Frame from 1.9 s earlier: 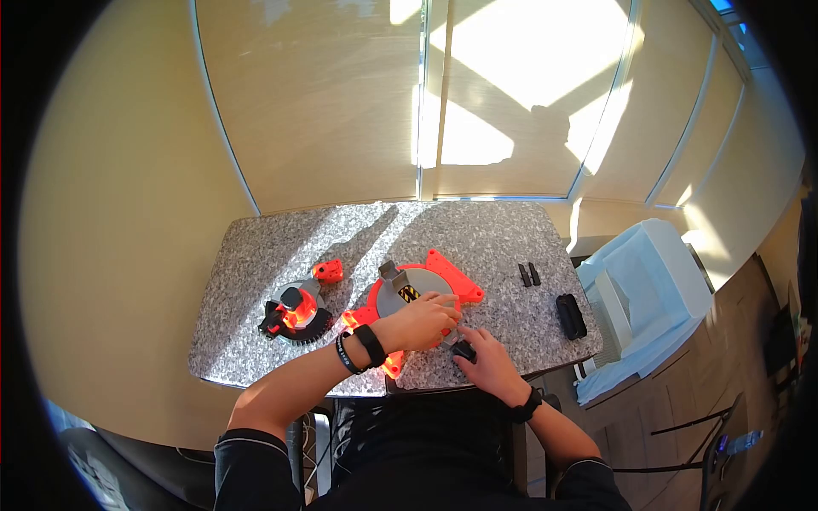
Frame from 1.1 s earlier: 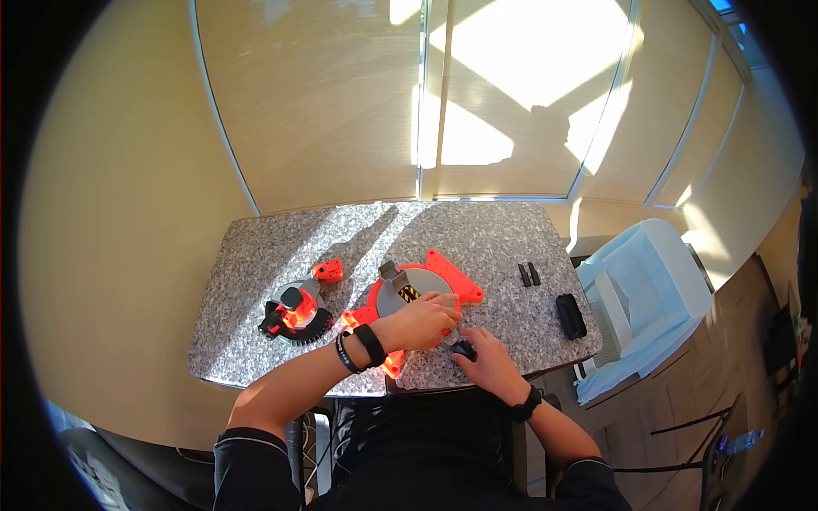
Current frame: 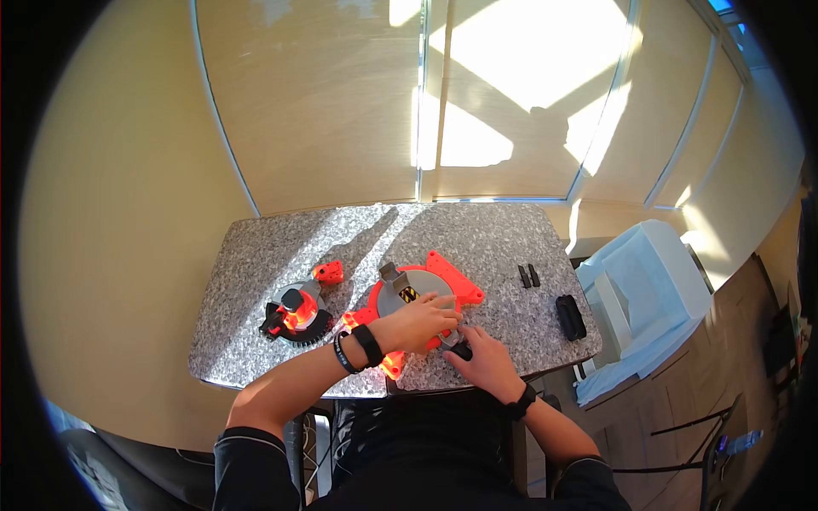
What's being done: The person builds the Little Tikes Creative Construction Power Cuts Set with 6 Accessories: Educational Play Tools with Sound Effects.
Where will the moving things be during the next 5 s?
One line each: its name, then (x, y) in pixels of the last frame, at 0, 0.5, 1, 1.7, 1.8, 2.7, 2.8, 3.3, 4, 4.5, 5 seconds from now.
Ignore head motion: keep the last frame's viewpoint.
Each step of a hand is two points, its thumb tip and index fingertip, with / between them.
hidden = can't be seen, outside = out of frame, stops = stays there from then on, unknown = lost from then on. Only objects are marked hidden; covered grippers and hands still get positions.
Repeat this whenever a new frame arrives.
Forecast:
left hand: (423, 348)/(453, 326) (431, 354)/(453, 300) (414, 347)/(377, 295) stops

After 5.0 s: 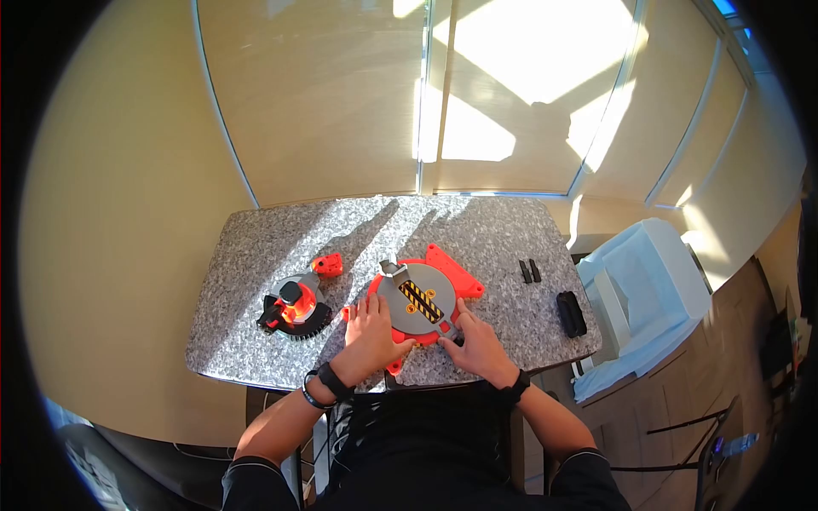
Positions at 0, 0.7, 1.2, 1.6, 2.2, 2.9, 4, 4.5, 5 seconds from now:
black handle knob: (459, 340) (459, 340) (441, 362) (428, 362) stops
left hand: (411, 341)/(379, 293) (408, 338)/(379, 290) (391, 332)/(387, 279) (386, 323)/(384, 274) (409, 340)/(384, 276) (409, 339)/(382, 277) (366, 331)/(364, 296) (371, 332)/(371, 298) (374, 329)/(376, 298)
right hand: (443, 338)/(461, 325) (444, 337)/(459, 323) (463, 316)/(461, 286) (464, 318)/(462, 295) (449, 323)/(464, 285) (447, 327)/(464, 287) (508, 267)/(511, 254) (543, 268)/(540, 258) (536, 270)/(538, 260)

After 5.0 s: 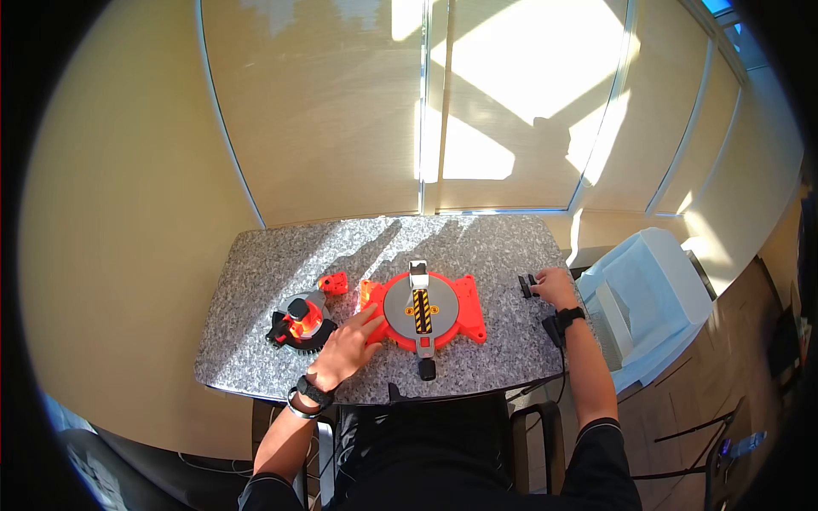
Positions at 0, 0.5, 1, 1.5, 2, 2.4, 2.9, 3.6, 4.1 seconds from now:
small black fence piece: (533, 284) (533, 280) (471, 285) (454, 292) stops
right hand: (535, 284)/(537, 275) (534, 286)/(539, 277) (484, 285)/(484, 279) (467, 288)/(460, 283) (467, 291)/(459, 286) (466, 291)/(458, 286) (466, 292)/(461, 286) (520, 273)/(530, 261) (519, 284)/(525, 273)

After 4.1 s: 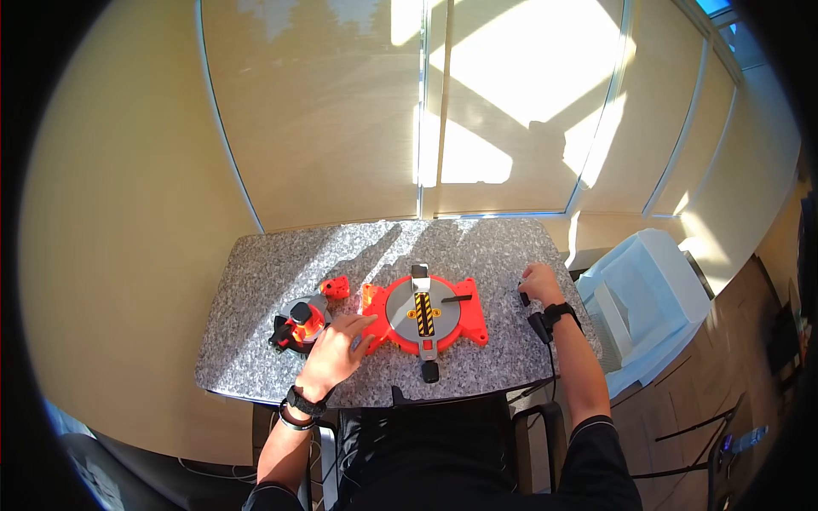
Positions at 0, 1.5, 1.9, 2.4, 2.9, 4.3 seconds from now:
small black fence piece: (524, 294) (389, 299) stops
left hand: (372, 337)/(372, 315) (376, 301)/(383, 293) (371, 300)/(378, 293) (373, 300)/(379, 295) (373, 303)/(381, 297) (284, 336)/(277, 321)
right hand: (519, 287)/(525, 275) (451, 316)/(451, 308) (462, 331)/(463, 323) stops

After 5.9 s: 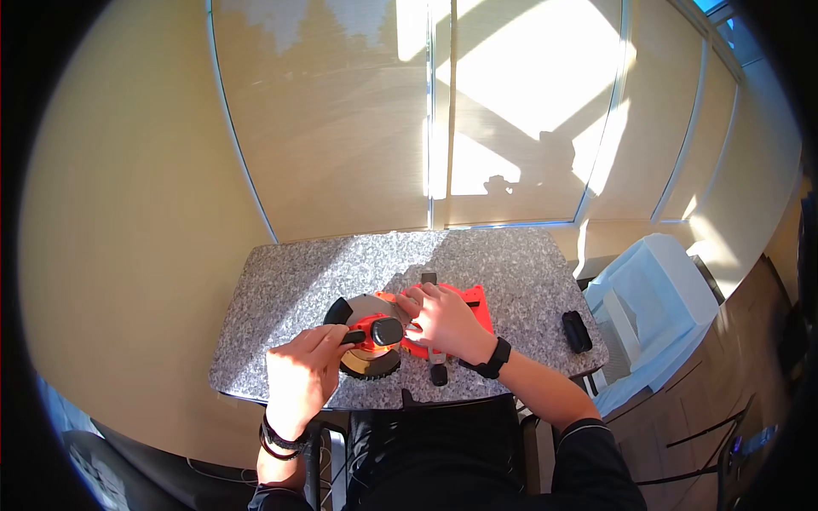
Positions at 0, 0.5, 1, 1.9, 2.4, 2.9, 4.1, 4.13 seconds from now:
red and black toy saw head: (371, 335) (385, 330) (416, 278) (444, 256) (445, 263) (445, 272) stops
left hand: (345, 342)/(341, 328) (371, 340)/(372, 325) (370, 326)/(357, 276) (396, 354)/(394, 323) stops
right hand: (406, 325)/(400, 295) (409, 327)/(413, 303) (430, 309)/(430, 294) (429, 270)/(426, 252) (436, 279)/(435, 265) (434, 278)/(429, 261) (461, 283)/(454, 260) (466, 282)/(460, 258)

